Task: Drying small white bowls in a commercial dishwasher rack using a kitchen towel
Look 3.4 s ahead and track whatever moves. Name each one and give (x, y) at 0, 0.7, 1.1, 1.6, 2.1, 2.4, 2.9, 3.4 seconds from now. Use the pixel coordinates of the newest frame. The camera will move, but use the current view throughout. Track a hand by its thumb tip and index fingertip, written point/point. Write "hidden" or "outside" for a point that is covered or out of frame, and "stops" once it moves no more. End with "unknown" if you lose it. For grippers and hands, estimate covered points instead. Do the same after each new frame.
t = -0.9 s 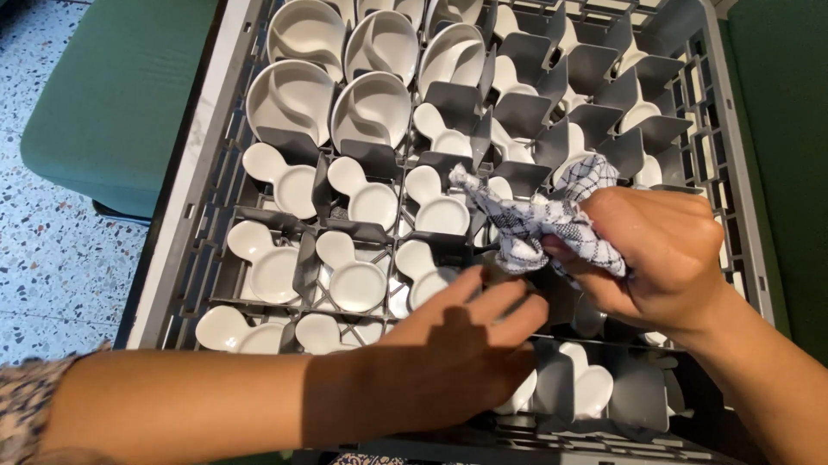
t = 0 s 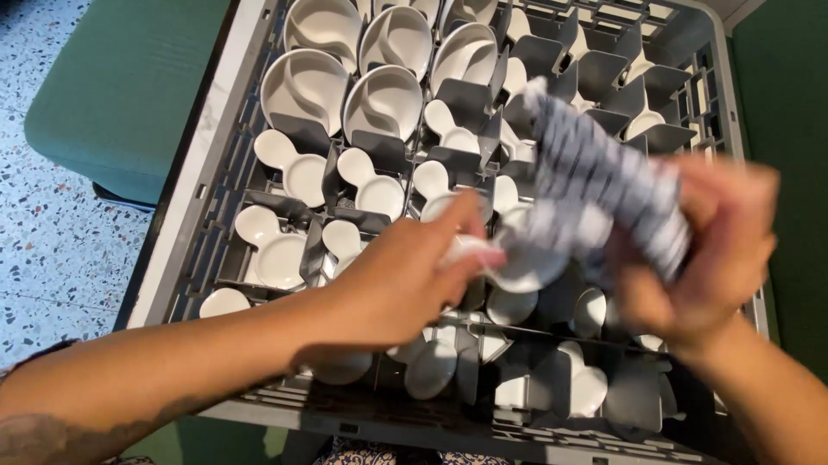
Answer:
checkered kitchen towel: (602, 187) (513, 251) (526, 265) (658, 162) (670, 164) (679, 163) (667, 133) (638, 144)
small white bowl with handle: (515, 260) hidden hidden (536, 292) stops
left hand: (480, 267)/(478, 257) (459, 248)/(466, 220) (503, 303)/(470, 260) (545, 348)/(508, 343) (541, 366)/(519, 361) (552, 221)/(554, 207) (491, 151)/(515, 117) (469, 140)/(476, 137)
right hand: (603, 230)/(644, 210) (506, 259)/(499, 219) (538, 300)/(562, 240) (624, 149)/(782, 50) (665, 111)/(697, 106) (732, 90)/(785, 78) (673, 110)/(755, 82) (683, 102)/(762, 66)

